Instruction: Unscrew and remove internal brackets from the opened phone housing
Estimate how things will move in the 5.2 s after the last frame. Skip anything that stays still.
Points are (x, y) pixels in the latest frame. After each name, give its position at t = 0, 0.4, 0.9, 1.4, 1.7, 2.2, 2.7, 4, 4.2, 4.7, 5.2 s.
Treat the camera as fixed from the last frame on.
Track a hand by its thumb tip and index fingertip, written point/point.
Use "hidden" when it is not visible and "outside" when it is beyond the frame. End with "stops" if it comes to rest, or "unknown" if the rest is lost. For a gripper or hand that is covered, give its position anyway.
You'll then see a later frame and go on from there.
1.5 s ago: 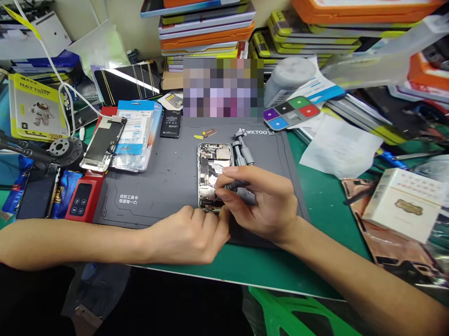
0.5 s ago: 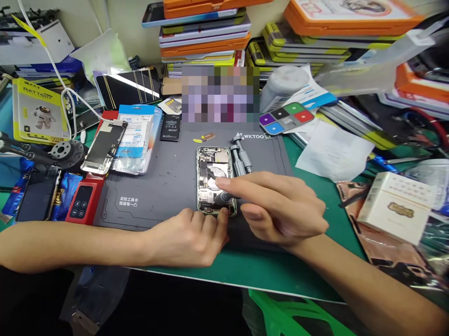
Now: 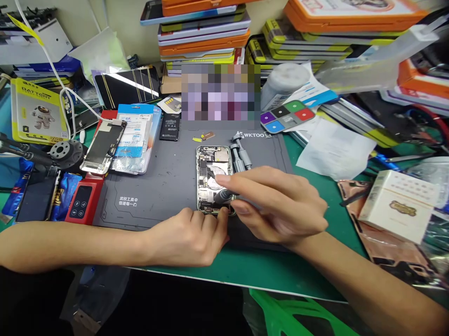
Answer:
gray precision screwdriver: (226, 195) (221, 194) (216, 158) (197, 161) (196, 161) (193, 170) (238, 155) (222, 192) stops
left hand: (226, 236)/(214, 217) (224, 236)/(213, 220) (228, 240)/(223, 210) (228, 238)/(223, 210) (227, 238)/(223, 211) (228, 240)/(221, 211) (222, 232)/(221, 209) (224, 232)/(206, 233) stops
right hand: (229, 198)/(214, 180) (221, 194)/(206, 186) (226, 167)/(219, 157) (214, 173)/(198, 174) (214, 172)/(196, 173) (211, 179)/(196, 181) (252, 145)/(253, 124) (221, 174)/(207, 163) (224, 172)/(210, 161) (223, 176)/(209, 165) (224, 175)/(209, 165)

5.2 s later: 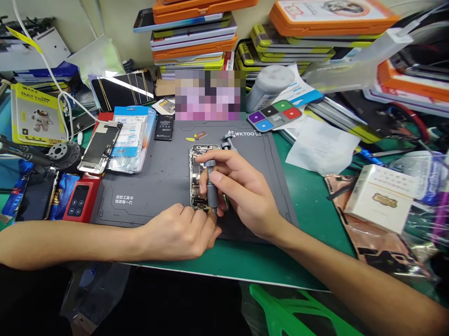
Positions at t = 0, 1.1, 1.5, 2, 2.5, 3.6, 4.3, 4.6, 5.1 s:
gray precision screwdriver: (212, 189) (212, 191) (212, 192) (213, 191) (213, 191) (212, 192) (224, 179) (255, 169) (233, 184)
left hand: (216, 228)/(199, 227) (216, 231)/(201, 225) (213, 229)/(199, 227) (215, 229)/(200, 227) (215, 229)/(200, 226) (216, 230)/(199, 228) (217, 232)/(216, 206) stops
right hand: (212, 172)/(198, 162) (212, 174)/(199, 165) (212, 176)/(199, 164) (213, 176)/(200, 164) (212, 176)/(199, 165) (210, 175)/(197, 165) (227, 161)/(218, 147) (258, 169)/(263, 140) (239, 177)/(228, 173)

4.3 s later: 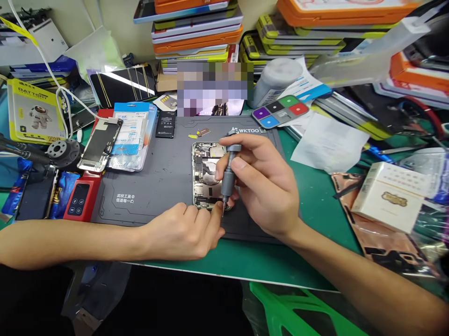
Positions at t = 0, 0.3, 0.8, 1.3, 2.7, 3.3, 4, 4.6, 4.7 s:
gray precision screwdriver: (229, 177) (263, 167) (239, 182) (233, 182) hidden (245, 184) (248, 185) (247, 185) (257, 184)
right hand: (232, 158)/(223, 144) (266, 167)/(273, 136) (245, 175)/(234, 172) (240, 179)/(230, 165) unknown

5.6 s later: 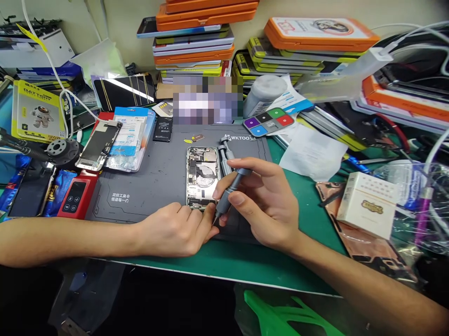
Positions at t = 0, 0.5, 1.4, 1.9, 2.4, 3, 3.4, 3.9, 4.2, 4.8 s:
gray precision screwdriver: (229, 194) (228, 195) (238, 191) (227, 194) (217, 195) (218, 196) (218, 196) (228, 199) (250, 188) (229, 201)
left hand: (217, 229)/(207, 210) (217, 231)/(208, 210) (218, 239)/(218, 211) (218, 239)/(217, 210) (218, 238)/(215, 212) (216, 232)/(215, 205) (217, 232)/(215, 205) (217, 232)/(208, 212) (216, 232)/(215, 206) (218, 232)/(209, 212)
right hand: (232, 195)/(231, 166) (231, 195)/(231, 167) (233, 198)/(252, 168) (223, 201)/(227, 179) (220, 206)/(218, 182) (229, 196)/(216, 179) (233, 196)/(216, 181) (212, 203)/(214, 175) (229, 200)/(261, 165) (229, 212)/(231, 182)

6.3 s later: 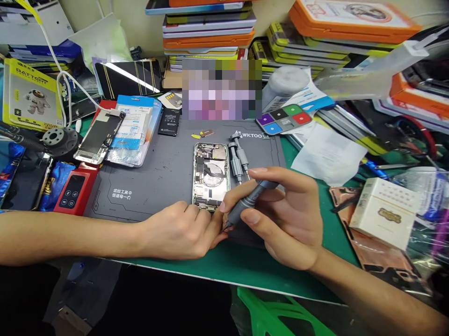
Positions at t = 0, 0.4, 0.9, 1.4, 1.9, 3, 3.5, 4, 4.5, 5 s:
left hand: (224, 235)/(214, 214) (223, 233)/(214, 214) (223, 235)/(214, 213) (224, 235)/(213, 216) (223, 235)/(212, 217) (223, 235)/(208, 220) (222, 235)/(210, 219) (222, 237)/(211, 218) (221, 234)/(206, 223) (221, 235)/(208, 222)

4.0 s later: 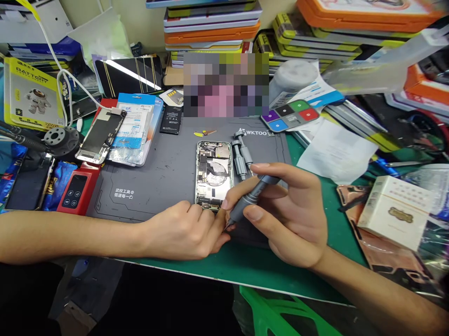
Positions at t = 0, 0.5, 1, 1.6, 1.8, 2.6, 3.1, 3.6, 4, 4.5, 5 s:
right hand: (249, 208)/(257, 172) (248, 209)/(259, 171) (248, 208)/(254, 171) (247, 207)/(251, 170) (249, 208)/(252, 171) (248, 206)/(252, 170) (249, 206)/(252, 170) (250, 203)/(252, 166) (250, 203)/(251, 167) (254, 202)/(262, 164) (250, 206)/(256, 168)

